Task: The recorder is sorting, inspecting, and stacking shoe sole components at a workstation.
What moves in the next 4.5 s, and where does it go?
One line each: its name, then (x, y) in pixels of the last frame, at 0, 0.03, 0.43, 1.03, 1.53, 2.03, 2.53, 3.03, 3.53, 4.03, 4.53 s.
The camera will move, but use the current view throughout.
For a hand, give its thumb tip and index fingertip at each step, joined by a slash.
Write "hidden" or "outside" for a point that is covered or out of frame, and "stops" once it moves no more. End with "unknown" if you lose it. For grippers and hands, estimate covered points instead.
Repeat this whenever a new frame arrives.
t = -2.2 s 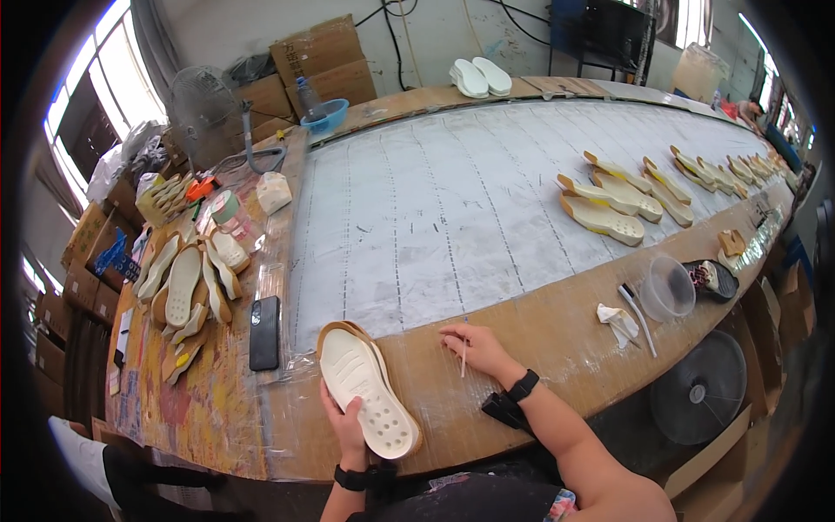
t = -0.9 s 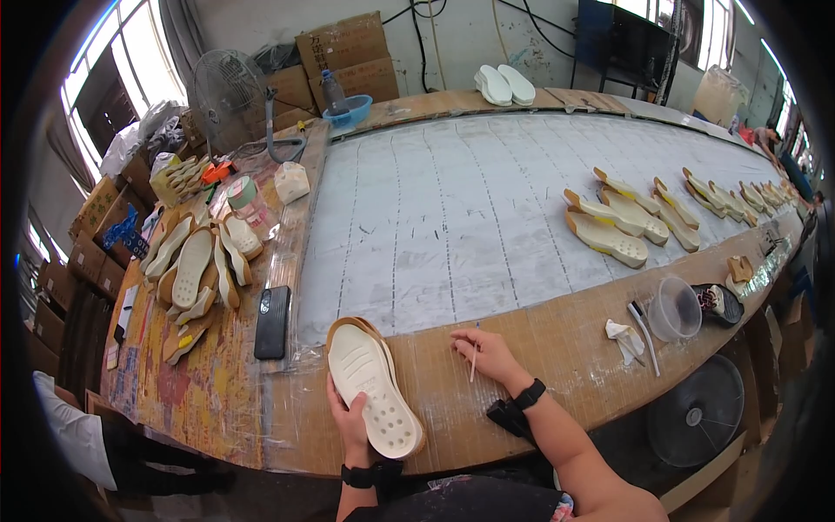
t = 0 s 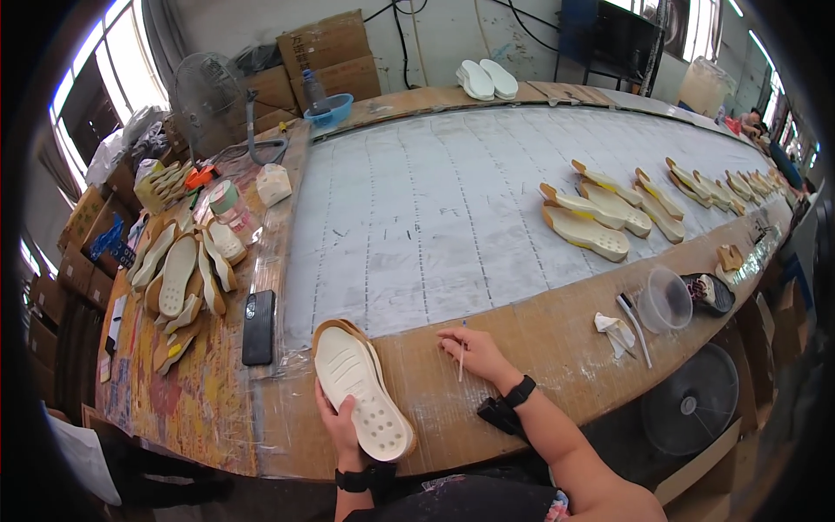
pair of cream and tan shoe soles: (363, 389) (363, 388) (357, 391) (358, 396) (360, 391) (365, 391) (363, 369) stops
pair of cream and tan shoe soles: (584, 223) (584, 223) (584, 223) (574, 224) (577, 228) (542, 230) (405, 311) (281, 419) (255, 452) (256, 442) outside
thin white pen refill with blue tip: (462, 360) (462, 360) (467, 347) hidden hidden hidden hidden hidden hidden (507, 393) (418, 457)
left hand: (350, 398)/(321, 374) (350, 399)/(321, 375) (345, 400)/(318, 375) (342, 411)/(315, 385) (345, 405)/(320, 379) (349, 398)/(321, 376) (421, 403)/(370, 344) (425, 430)/(347, 372) (348, 420)/(299, 377) (323, 403)/(296, 363) (268, 409)/(294, 370)
right hand: (445, 343)/(442, 334) (445, 344)/(442, 334) (444, 334)/(437, 329) (619, 216)/(624, 225) (624, 226)/(626, 225) (559, 242)/(564, 235) (490, 340)/(465, 326) (450, 378)/(418, 380) (453, 386)/(424, 380) (448, 383)/(429, 362) (388, 490)/(360, 397)

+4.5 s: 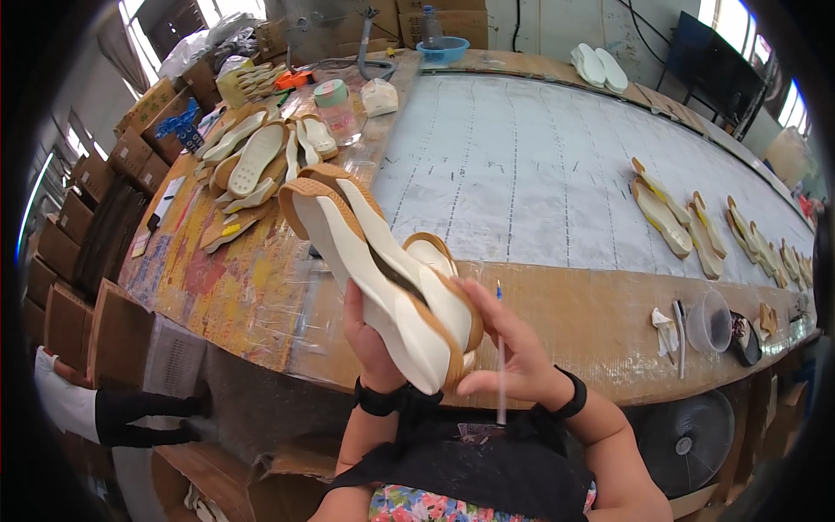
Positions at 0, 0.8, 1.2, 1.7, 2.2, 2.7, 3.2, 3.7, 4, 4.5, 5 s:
pair of cream and tan shoe soles: (431, 258) (437, 311) (413, 309) (222, 117) hidden hidden hidden hidden hidden hidden hidden
pair of cream and tan shoe soles: (385, 277) (400, 301) (386, 308) (206, 97) hidden hidden hidden hidden hidden hidden hidden
pair of cream and tan shoe soles: (661, 209) (661, 209) (661, 209) (661, 209) (661, 209) (661, 209) (615, 194) (617, 208) (601, 198) (463, 235) (421, 260)
thin white pen refill with blue tip: (501, 355) (456, 337) (464, 304) (472, 268) (478, 238) hidden hidden hidden hidden hidden hidden
left hand: (349, 285)/(389, 254) (382, 296)/(389, 286) (360, 301)/(388, 296) (327, 326)/(335, 315) (371, 335)/(370, 329) (354, 330)/(352, 324) (351, 336)/(350, 331) (356, 335)/(351, 324) (357, 336)/(356, 330) (458, 272)/(422, 229) (398, 280)/(403, 255)
right hand: (456, 387)/(466, 284) (436, 323)/(444, 295) (419, 331)/(408, 329) (250, 89)/(249, 98) (453, 233)/(452, 234) (648, 238)/(653, 242) (650, 202)/(657, 214) (648, 234)/(658, 234) (615, 218)/(614, 220) (526, 275)/(502, 268) (497, 288)/(492, 267)

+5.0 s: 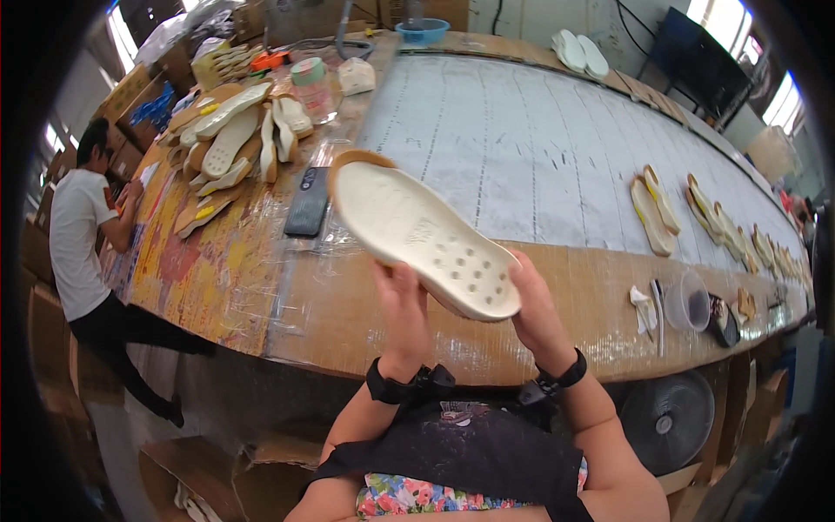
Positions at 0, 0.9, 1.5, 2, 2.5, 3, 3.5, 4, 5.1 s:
pair of cream and tan shoe soles: (424, 238) (401, 283) (376, 303) (376, 302) (385, 302) (390, 236) stops
pair of cream and tan shoe soles: (654, 211) (654, 211) (643, 211) (631, 213) (607, 190) (351, 216) (352, 254) (366, 258) (440, 271)
thin white pen refill with blue tip: hidden (515, 314) hidden hidden hidden (474, 307) (455, 347) (466, 347) hidden
left hand: (392, 262)/(396, 234) (376, 288)/(399, 281) (360, 307)/(347, 292) (361, 309)/(348, 285) (372, 314)/(351, 286) (360, 263)/(333, 235) (344, 267)/(373, 246) (343, 279)/(380, 250) (403, 272)/(398, 247)
right hand: (502, 271)/(493, 249) (488, 276)/(477, 265) (670, 227)/(671, 242) (663, 240)/(667, 241) (600, 200)/(601, 207) (424, 298)/(431, 234) (404, 373)/(420, 286) (425, 358)/(423, 285) (466, 292)/(445, 277)

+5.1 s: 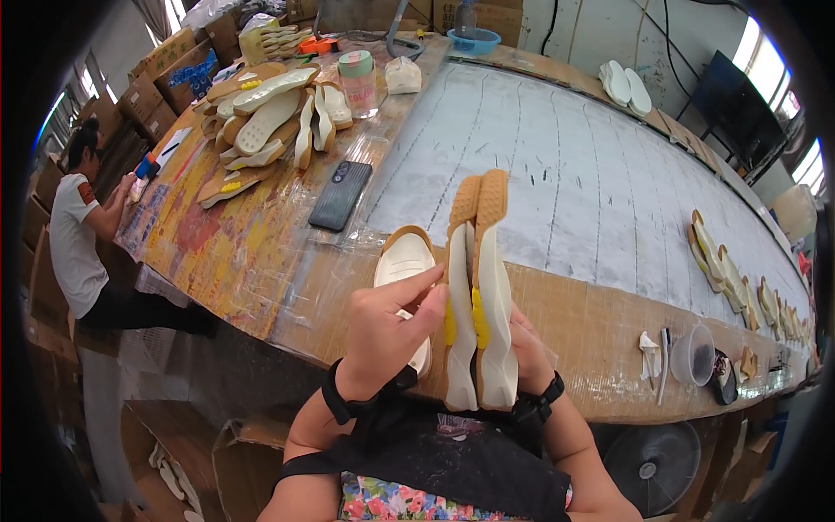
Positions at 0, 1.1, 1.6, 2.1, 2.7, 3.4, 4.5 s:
pair of cream and tan shoe soles: (404, 281) (381, 311) (260, 171) hidden hidden hidden hidden
pair of cream and tan shoe soles: (478, 294) (365, 302) (257, 140) hidden hidden hidden hidden
thin white pen refill with blue tip: hidden hidden hidden (347, 210) hidden hidden (528, 282)
left hand: (441, 289)/(438, 262) (324, 309)/(359, 302) (272, 310)/(287, 294) (342, 323)/(341, 315) (366, 319)/(366, 315) stops
right hand: (495, 316)/(475, 296) (393, 316)/(383, 317) (285, 134)/(270, 145) (317, 203)/(318, 206) (566, 251)/(567, 251) (553, 251)/(557, 246) (511, 277)/(511, 266)

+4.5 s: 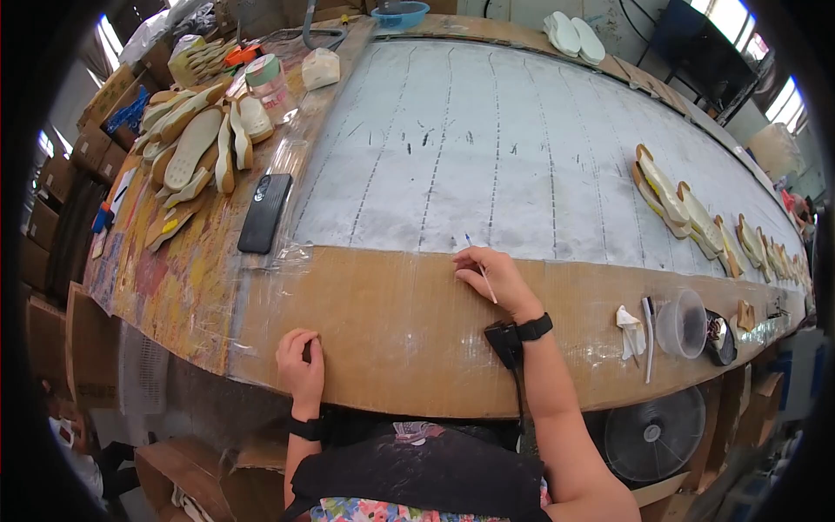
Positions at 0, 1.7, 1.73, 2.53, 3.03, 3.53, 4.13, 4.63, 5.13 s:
thin white pen refill with blue tip: (484, 274) (458, 275) (459, 275) (473, 291) (475, 293) (484, 286) (495, 283) (505, 286) (510, 289)
left hand: (315, 341)/(313, 335) (436, 293)/(441, 284) (438, 292)/(443, 284) (430, 285)/(434, 278) (426, 281)/(432, 278) (454, 292)/(455, 287) (469, 296)/(469, 295) (476, 295)/(474, 295) (483, 298)/(482, 299)
right hand: (464, 272)/(462, 259) (453, 286)/(443, 255) (451, 288)/(441, 256) (452, 294)/(449, 281) (458, 299)/(452, 286) (467, 287)/(464, 274) (478, 284)/(475, 275) (488, 283)/(483, 274) (496, 287)/(491, 273)

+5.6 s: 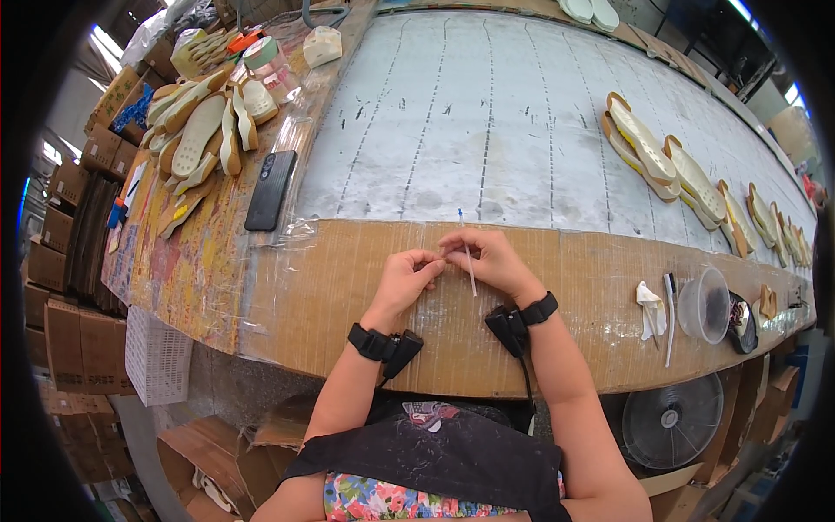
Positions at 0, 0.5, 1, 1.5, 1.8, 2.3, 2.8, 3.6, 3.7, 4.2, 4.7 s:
thin white pen refill with blue tip: (467, 256) (469, 258) (468, 259) (475, 254) (480, 252) (484, 254) (493, 254) (537, 224) (541, 224) (555, 219) hidden
right hand: (452, 256)/(445, 243) (458, 259)/(450, 243) (460, 260)/(453, 249) (469, 256)/(464, 243) (469, 257)/(464, 242) (471, 260)/(468, 242) (482, 258)/(477, 242) (521, 220)/(522, 206) (526, 217)/(526, 206) (541, 210)/(543, 204) (650, 166)/(634, 160)

